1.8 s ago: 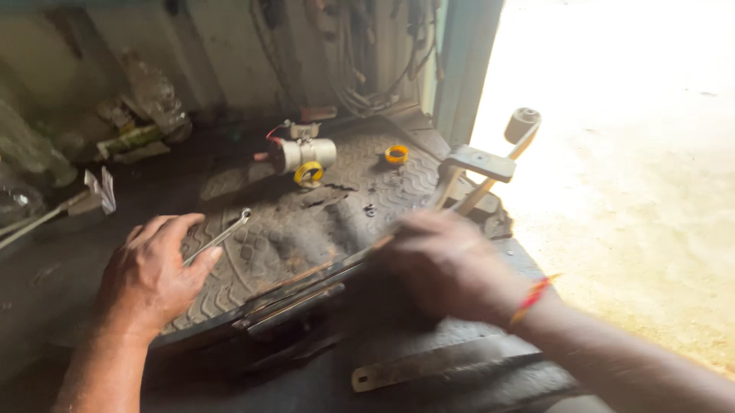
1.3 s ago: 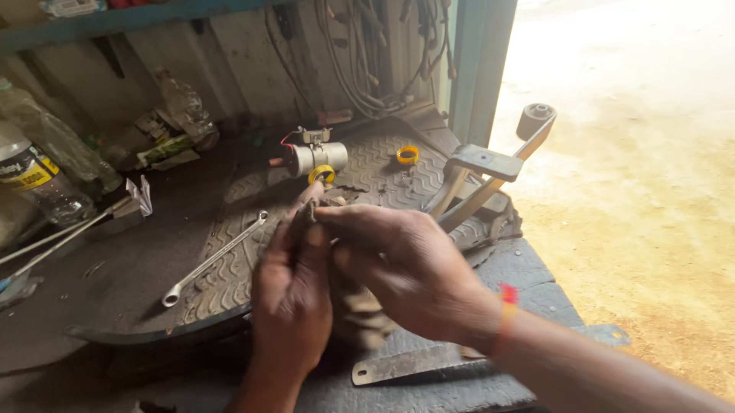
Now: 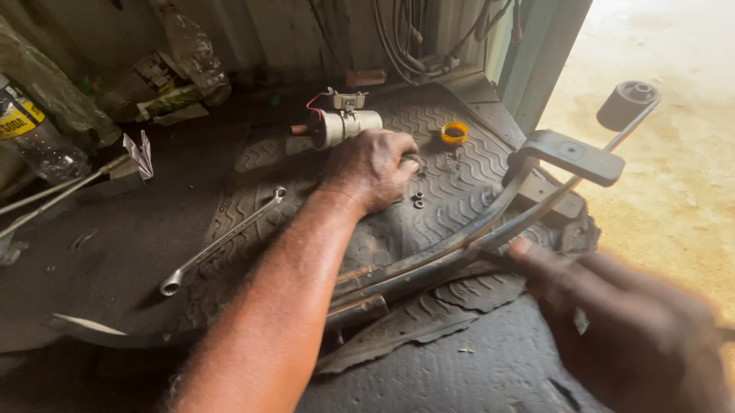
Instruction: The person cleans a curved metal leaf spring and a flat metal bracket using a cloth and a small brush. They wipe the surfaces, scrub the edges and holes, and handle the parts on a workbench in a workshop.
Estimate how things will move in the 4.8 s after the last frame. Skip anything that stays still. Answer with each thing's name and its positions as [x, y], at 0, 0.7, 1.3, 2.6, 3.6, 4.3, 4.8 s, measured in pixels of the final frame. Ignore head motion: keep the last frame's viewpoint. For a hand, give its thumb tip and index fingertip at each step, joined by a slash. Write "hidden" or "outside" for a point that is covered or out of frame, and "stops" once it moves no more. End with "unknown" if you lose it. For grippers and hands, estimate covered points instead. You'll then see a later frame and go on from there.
flat metal blade with end holes: [597, 287] [558, 284] [544, 330] [582, 309] [607, 311] [614, 321] [548, 249]
left hand: [414, 163]/[415, 158] [416, 158]/[411, 154] [414, 158]/[410, 155] [412, 173]/[409, 167] [409, 183]/[410, 174] stops
right hand: [536, 293]/[513, 250] [500, 280]/[473, 240] [468, 320]/[438, 276] [519, 295]/[499, 247] [523, 298]/[509, 266] [514, 310]/[497, 267] [566, 247]/[552, 235]

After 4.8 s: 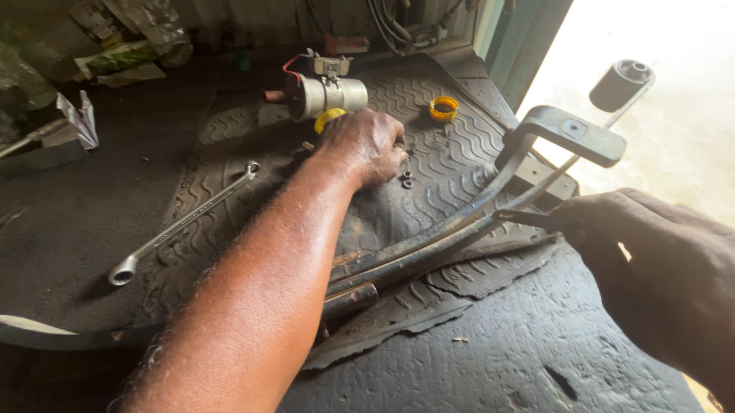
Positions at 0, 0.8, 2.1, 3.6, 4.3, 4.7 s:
flat metal blade with end holes: [549, 221] [618, 163] [594, 171] [581, 110] [570, 84] outside
right hand: [571, 218]/[556, 206] [537, 182]/[513, 194] [490, 209]/[469, 207] [571, 201]/[581, 170] [528, 141]/[514, 139] [693, 77]/[699, 53]

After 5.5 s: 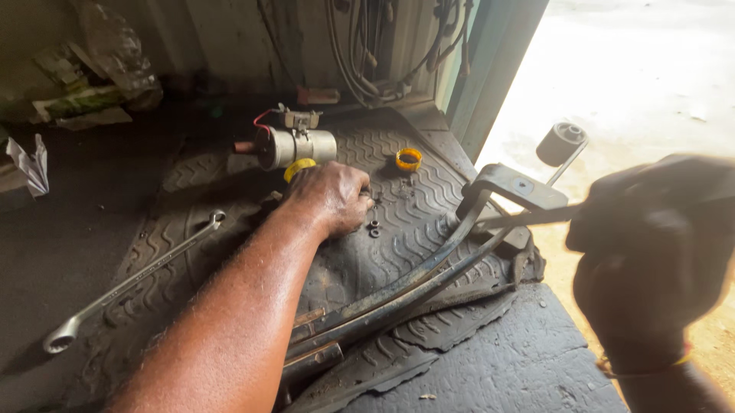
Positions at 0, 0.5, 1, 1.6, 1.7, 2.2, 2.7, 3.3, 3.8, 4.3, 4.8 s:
flat metal blade with end holes: [568, 213] [671, 196] [651, 202] [636, 226] [663, 253] [611, 305] [588, 314] [638, 317] [568, 333] [559, 322] [583, 326]
right hand: [595, 190]/[573, 204] [600, 204]/[578, 226] [603, 212]/[585, 203] [558, 217]/[545, 233] [558, 222]/[554, 237] [553, 246]/[542, 248] [541, 264]/[541, 277] [549, 243]/[547, 243] [522, 294]/[520, 284] [522, 313]/[508, 284] [528, 283]/[515, 261]

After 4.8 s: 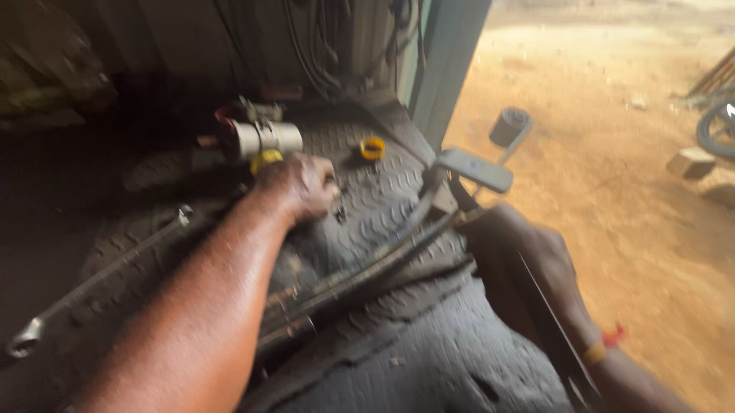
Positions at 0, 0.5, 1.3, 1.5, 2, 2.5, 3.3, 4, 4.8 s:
flat metal blade with end holes: [526, 275] [556, 271] [582, 212] [594, 202] [593, 210] [579, 218] [528, 162] [611, 157] [582, 139]
left hand: [336, 187]/[330, 179] [349, 187]/[345, 182] [350, 192]/[344, 183] [350, 191]/[343, 183] [348, 191]/[342, 183] [344, 193]/[340, 185] [341, 200]/[336, 188] [340, 202]/[333, 194] [339, 200]/[329, 188]
right hand: [479, 243]/[466, 224] [486, 227]/[472, 225] [504, 201]/[484, 202] [523, 198]/[497, 194] [519, 209]/[495, 206] [508, 210]/[487, 214] [471, 183]/[465, 183] [523, 171]/[520, 170] [503, 176]/[503, 172]

